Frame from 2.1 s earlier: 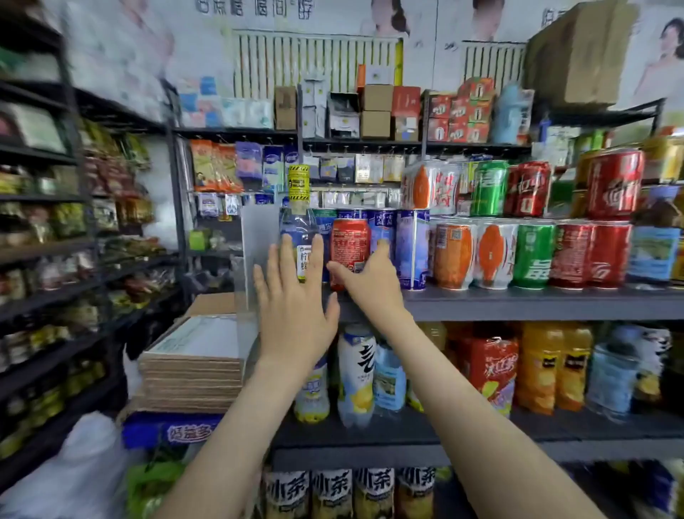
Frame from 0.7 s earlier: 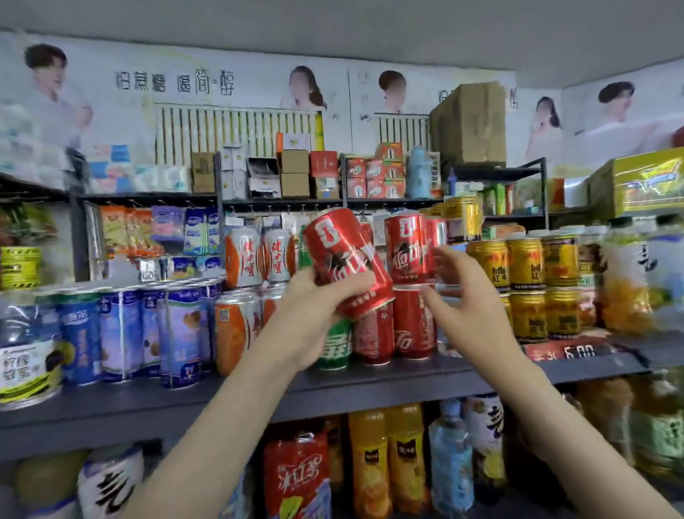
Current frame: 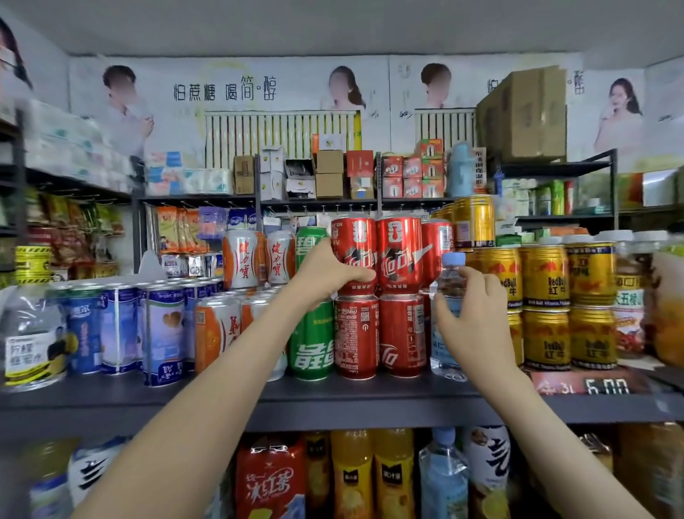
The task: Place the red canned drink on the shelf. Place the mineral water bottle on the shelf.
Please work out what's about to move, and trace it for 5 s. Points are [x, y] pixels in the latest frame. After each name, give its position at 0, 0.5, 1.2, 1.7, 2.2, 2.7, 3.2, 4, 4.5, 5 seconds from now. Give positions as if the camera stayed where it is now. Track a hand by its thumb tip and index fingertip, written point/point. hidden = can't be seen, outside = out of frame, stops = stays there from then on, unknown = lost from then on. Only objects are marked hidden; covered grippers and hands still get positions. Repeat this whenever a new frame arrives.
mineral water bottle with blue cap and label: [450, 316] [449, 315] [454, 309] [455, 323] [415, 395] outside outside outside outside outside
left hand: [377, 280]/[360, 249] [385, 281]/[355, 249] [351, 335]/[332, 294] [329, 391]/[323, 346] [424, 488]/[381, 375] outside outside outside outside outside
right hand: [437, 293]/[459, 265] [436, 311]/[463, 276] [433, 338]/[477, 326] [425, 357]/[454, 338] [390, 432]/[430, 387] outside outside outside outside outside

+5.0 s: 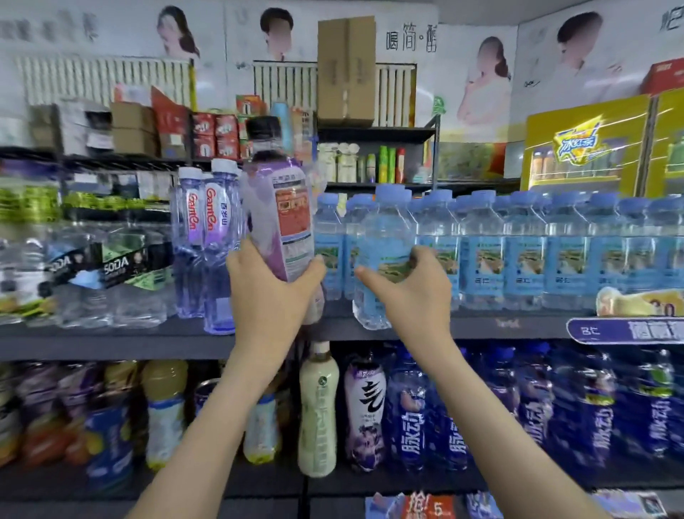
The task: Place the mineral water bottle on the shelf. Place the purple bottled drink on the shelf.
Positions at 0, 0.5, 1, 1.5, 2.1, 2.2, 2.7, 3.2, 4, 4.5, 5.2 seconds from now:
mineral water bottle with blue cap and label: [385, 257] [359, 247] [358, 256] hidden hidden hidden hidden hidden hidden hidden hidden
purple and white drink bottle with black cap: [281, 222] [267, 255] [263, 346] outside outside outside outside outside outside outside outside
left hand: [322, 256]/[275, 241] [298, 280]/[264, 260] [283, 386]/[245, 356] outside outside outside outside outside outside outside outside
right hand: [357, 263]/[391, 252] [329, 276]/[373, 247] [227, 394]/[251, 351] outside outside outside outside outside outside outside outside

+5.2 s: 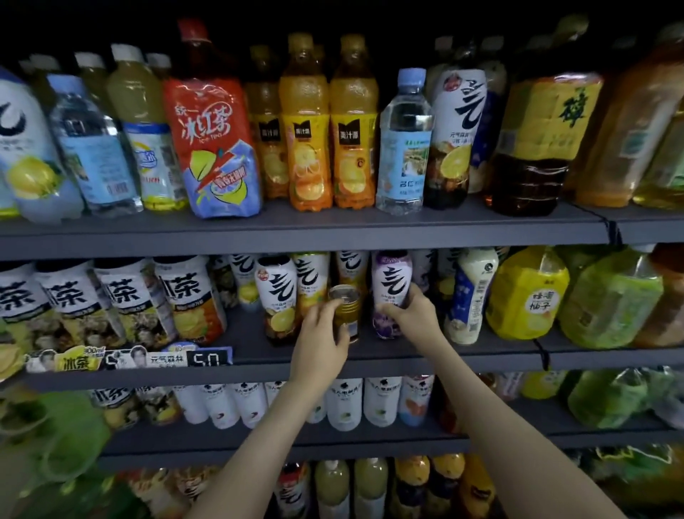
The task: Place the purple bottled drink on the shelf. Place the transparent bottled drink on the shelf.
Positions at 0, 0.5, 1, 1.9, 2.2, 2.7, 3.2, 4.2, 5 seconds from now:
left hand: [343, 320]/[341, 293] [292, 268]/[298, 247] outside outside outside unknown
right hand: [379, 307]/[394, 288] [330, 277]/[326, 247] outside outside outside unknown

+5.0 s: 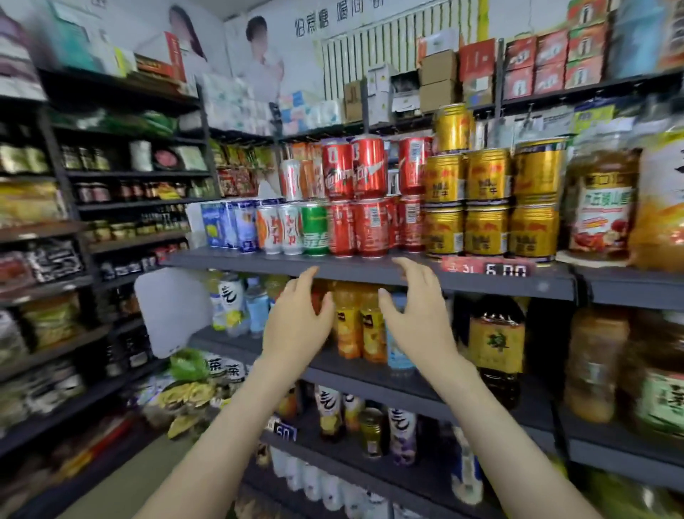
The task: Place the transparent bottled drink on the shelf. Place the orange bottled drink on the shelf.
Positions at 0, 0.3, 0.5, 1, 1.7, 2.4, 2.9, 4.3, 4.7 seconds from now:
orange and white drink bottle with black cap: [663, 198] [663, 198] [663, 198] [663, 198] [663, 198] [674, 181] [416, 354] [329, 443] [353, 461]
left hand: [328, 288]/[315, 257] [303, 272]/[291, 247] [336, 269]/[326, 239] [425, 269]/[425, 240] [662, 226]/[626, 204] outside/[649, 206] [407, 409]/[405, 346] [293, 455]/[303, 437] [298, 449]/[309, 430]
right hand: [381, 284]/[392, 251] [335, 263]/[341, 238] [344, 253]/[348, 231] [453, 263]/[462, 243] outside outside [382, 390]/[402, 358] [311, 452]/[329, 438] [327, 462]/[347, 460]

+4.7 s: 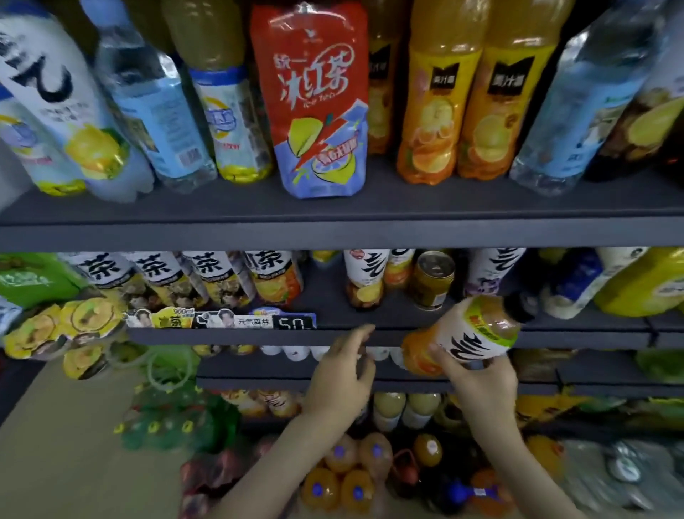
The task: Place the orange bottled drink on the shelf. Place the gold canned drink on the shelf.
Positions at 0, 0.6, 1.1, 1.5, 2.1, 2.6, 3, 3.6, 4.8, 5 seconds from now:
orange and white drink bottle with black cap: [468, 335] [534, 322] [464, 277] [452, 268] [463, 287] [463, 287] [463, 287] hidden hidden hidden
gold Red Bull can: [432, 279] [440, 280] [400, 318] [381, 334] [490, 126] hidden hidden hidden hidden hidden
left hand: [371, 349]/[375, 316] [453, 293]/[439, 271] [430, 328]/[383, 298] [387, 324]/[363, 309] [427, 74]/[386, 86] unknown
right hand: [430, 349]/[454, 335] [488, 334]/[509, 312] [448, 296]/[485, 270] [440, 297]/[462, 274] [443, 199]/outside unknown

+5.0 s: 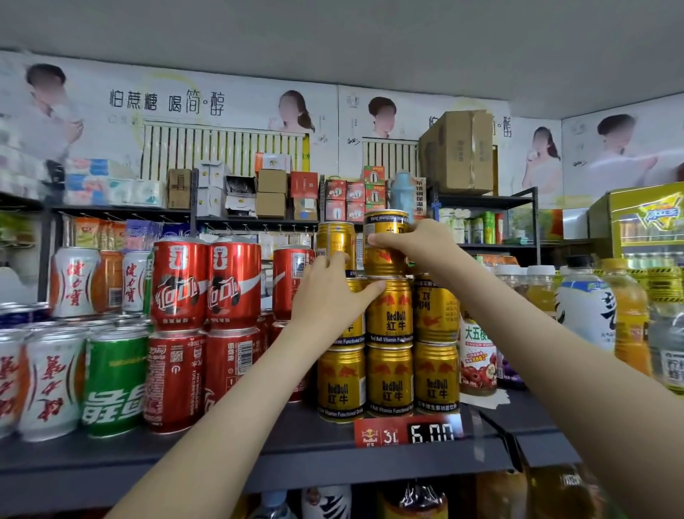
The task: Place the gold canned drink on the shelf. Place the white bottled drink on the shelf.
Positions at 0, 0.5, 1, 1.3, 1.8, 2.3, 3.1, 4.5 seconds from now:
gold Red Bull can: [386, 243] [387, 242] [385, 243] [384, 244] [343, 241] [340, 242] [336, 242] [408, 250]
left hand: [386, 277]/[347, 249] [382, 277]/[357, 249] [383, 276]/[361, 248] [369, 280]/[349, 251] [357, 287]/[333, 270] [357, 285]/[332, 269] [350, 292]/[319, 254] [622, 379]/[564, 343]
right hand: [366, 238]/[384, 233] [369, 238]/[386, 234] [365, 248]/[382, 237] [365, 246]/[382, 238] [326, 244]/[345, 235] [321, 244]/[343, 239] [327, 252]/[361, 226] [589, 373]/[596, 358]

